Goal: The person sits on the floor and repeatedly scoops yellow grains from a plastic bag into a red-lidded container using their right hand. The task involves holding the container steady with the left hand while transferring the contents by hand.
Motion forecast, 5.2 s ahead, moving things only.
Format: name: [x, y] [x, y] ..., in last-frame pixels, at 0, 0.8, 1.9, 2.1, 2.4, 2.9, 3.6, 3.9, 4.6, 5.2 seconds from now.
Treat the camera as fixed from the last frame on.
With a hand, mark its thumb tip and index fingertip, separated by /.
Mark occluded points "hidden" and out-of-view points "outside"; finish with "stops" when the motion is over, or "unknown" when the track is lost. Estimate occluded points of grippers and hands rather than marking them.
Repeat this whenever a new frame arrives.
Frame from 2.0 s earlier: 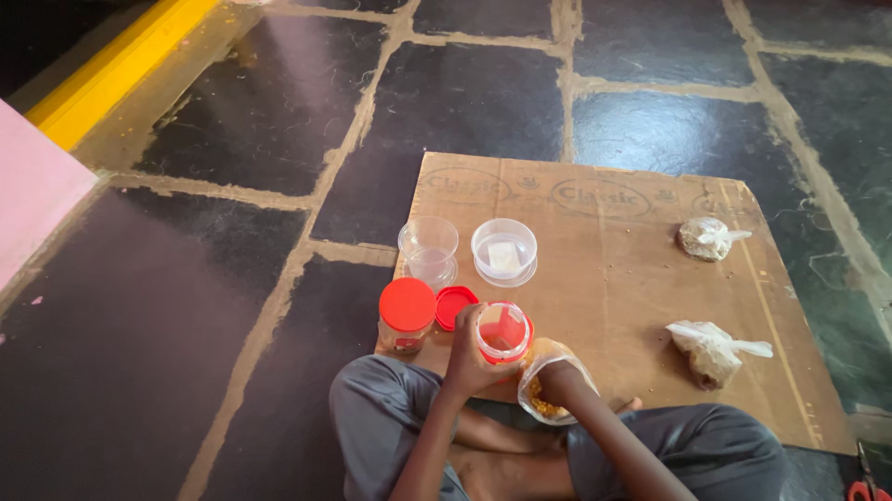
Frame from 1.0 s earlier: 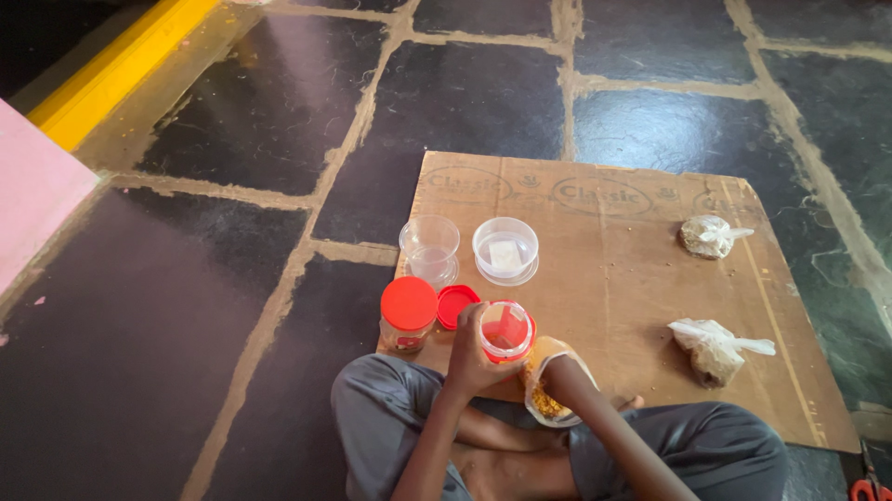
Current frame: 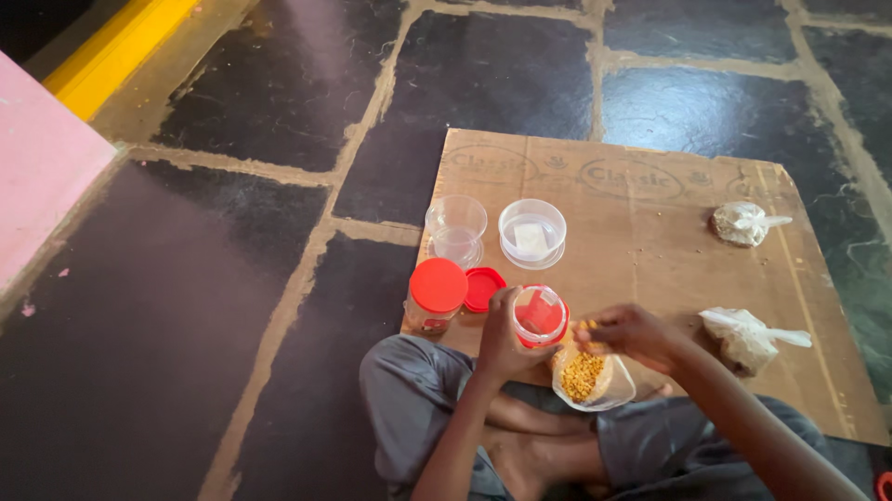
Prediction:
open red plastic jar: [539, 317] [532, 320] [531, 321] [532, 321] [531, 322] [531, 322] [548, 316] [545, 328] [541, 341] [534, 326]
left hand: [559, 347]/[519, 287] [555, 348]/[518, 288] [557, 348]/[519, 287] [557, 348]/[518, 287] [557, 348]/[519, 288] [555, 347]/[518, 288] [562, 355]/[533, 290] [564, 365]/[535, 302] [562, 363]/[534, 304] [562, 353]/[516, 290]
right hand: [586, 329]/[576, 333] [531, 314]/[527, 304] [531, 312]/[530, 300] [532, 314]/[531, 309] [534, 309]/[531, 295] [544, 309]/[527, 298] [613, 378]/[602, 375] [575, 376]/[571, 364] [556, 381]/[555, 369] [578, 367]/[580, 366]

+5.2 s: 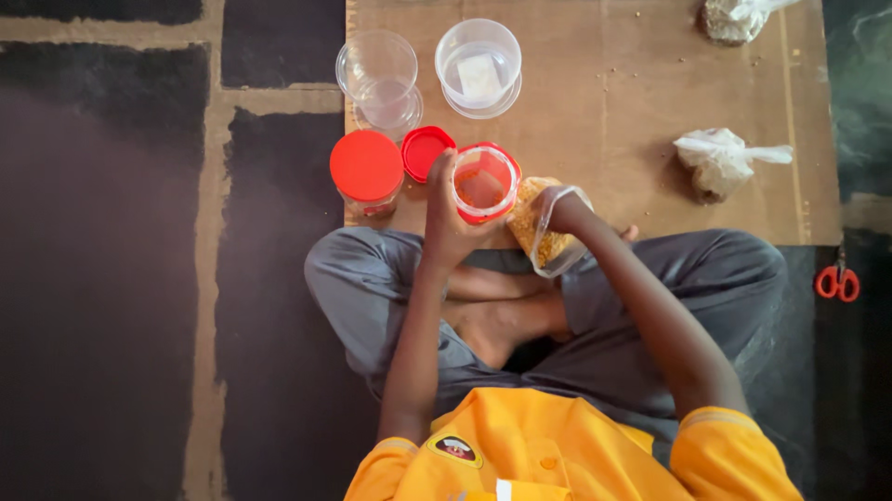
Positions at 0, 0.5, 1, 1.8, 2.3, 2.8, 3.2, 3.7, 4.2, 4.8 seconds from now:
open red plastic jar: [484, 184] [484, 175] [484, 175] [484, 175] [473, 167] stops
open plastic bag of yellow grains: [546, 227] [550, 225] [558, 193] [545, 202] stops
left hand: [510, 214]/[450, 149] [551, 271]/[527, 262] [553, 202]/[551, 221] [431, 202]/[423, 197] [501, 194]/[439, 136] [496, 197]/[446, 136] [497, 199]/[445, 138] [500, 198]/[451, 136] stops
right hand: [537, 216]/[539, 215] [536, 223]/[543, 215] [546, 207]/[541, 203] [558, 194]/[548, 190] [476, 153]/[468, 145] [472, 155]/[466, 144] [472, 151]/[465, 139] [471, 151]/[466, 140] [472, 164]/[466, 143] [474, 164]/[466, 142]

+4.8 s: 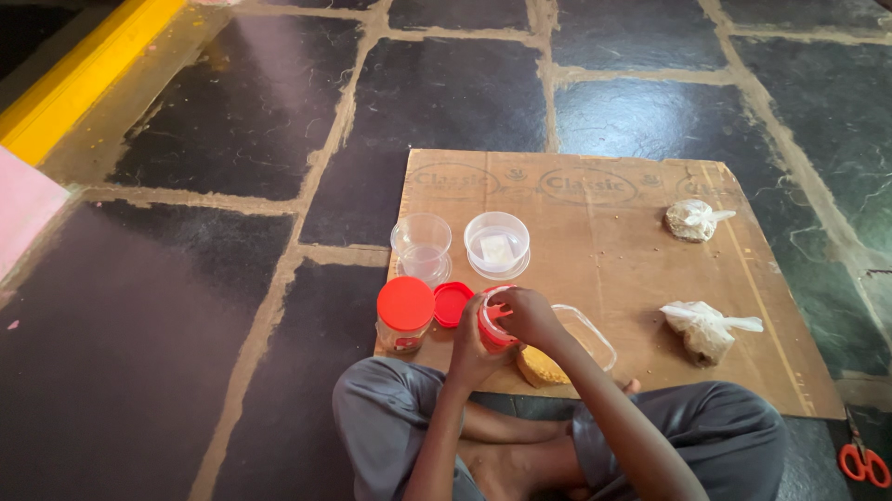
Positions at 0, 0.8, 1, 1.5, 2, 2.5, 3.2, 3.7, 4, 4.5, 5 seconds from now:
right hand: [497, 320]/[491, 303] [507, 314]/[502, 302] [551, 335]/[548, 332] [550, 347]/[542, 344] [548, 359]/[549, 349] [542, 364]/[548, 349] [547, 348]/[551, 346] [554, 352]/[552, 344] [554, 346]/[552, 341] [565, 341]/[560, 340] [578, 330]/[572, 331]

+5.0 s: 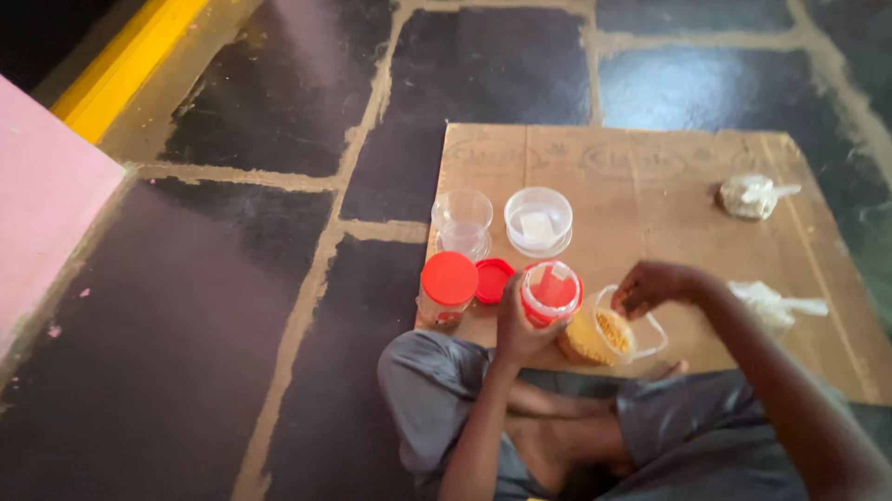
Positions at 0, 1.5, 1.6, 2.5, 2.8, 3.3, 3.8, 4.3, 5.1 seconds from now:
right hand: [623, 310]/[616, 310] [546, 290]/[537, 290] [545, 291]/[538, 288] [544, 294]/[538, 291] [543, 292]/[538, 284] [554, 291]/[532, 284] [617, 328]/[604, 323] [601, 328]/[595, 326] [590, 339]/[591, 326]

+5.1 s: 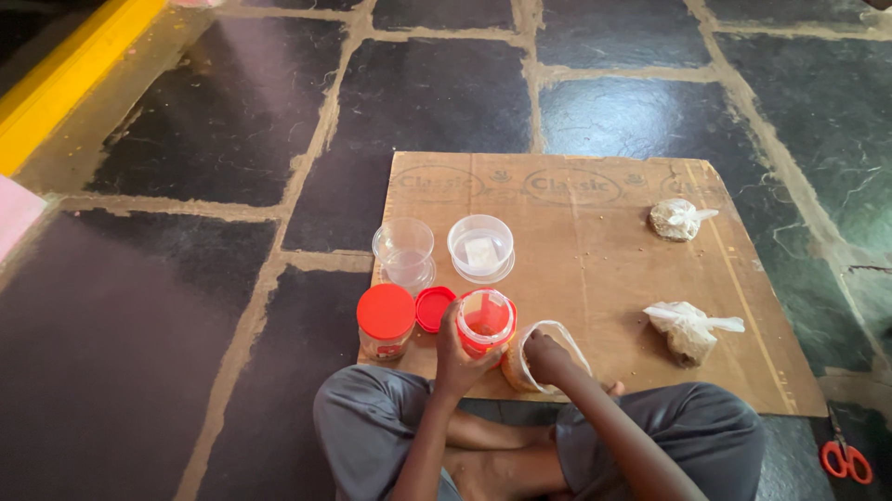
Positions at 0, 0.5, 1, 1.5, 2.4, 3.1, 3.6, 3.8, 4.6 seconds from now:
right hand: [531, 363]/[532, 351] [531, 362]/[533, 359] [526, 360]/[531, 352] [534, 358]/[533, 358] [538, 355]/[536, 358] [555, 335]/[548, 336] [486, 321]/[483, 318] stops

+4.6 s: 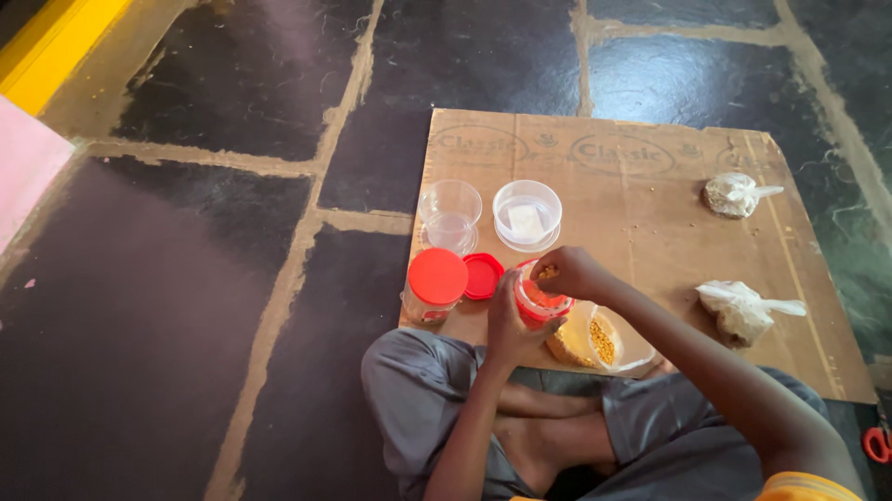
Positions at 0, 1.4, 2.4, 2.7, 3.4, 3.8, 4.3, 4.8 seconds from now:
right hand: [541, 285]/[537, 278] [538, 298]/[540, 288] [606, 334]/[604, 333] [601, 330]/[580, 320] [558, 337]/[568, 324] [571, 333]/[572, 332] [563, 331]/[557, 322] [561, 328]/[559, 320]

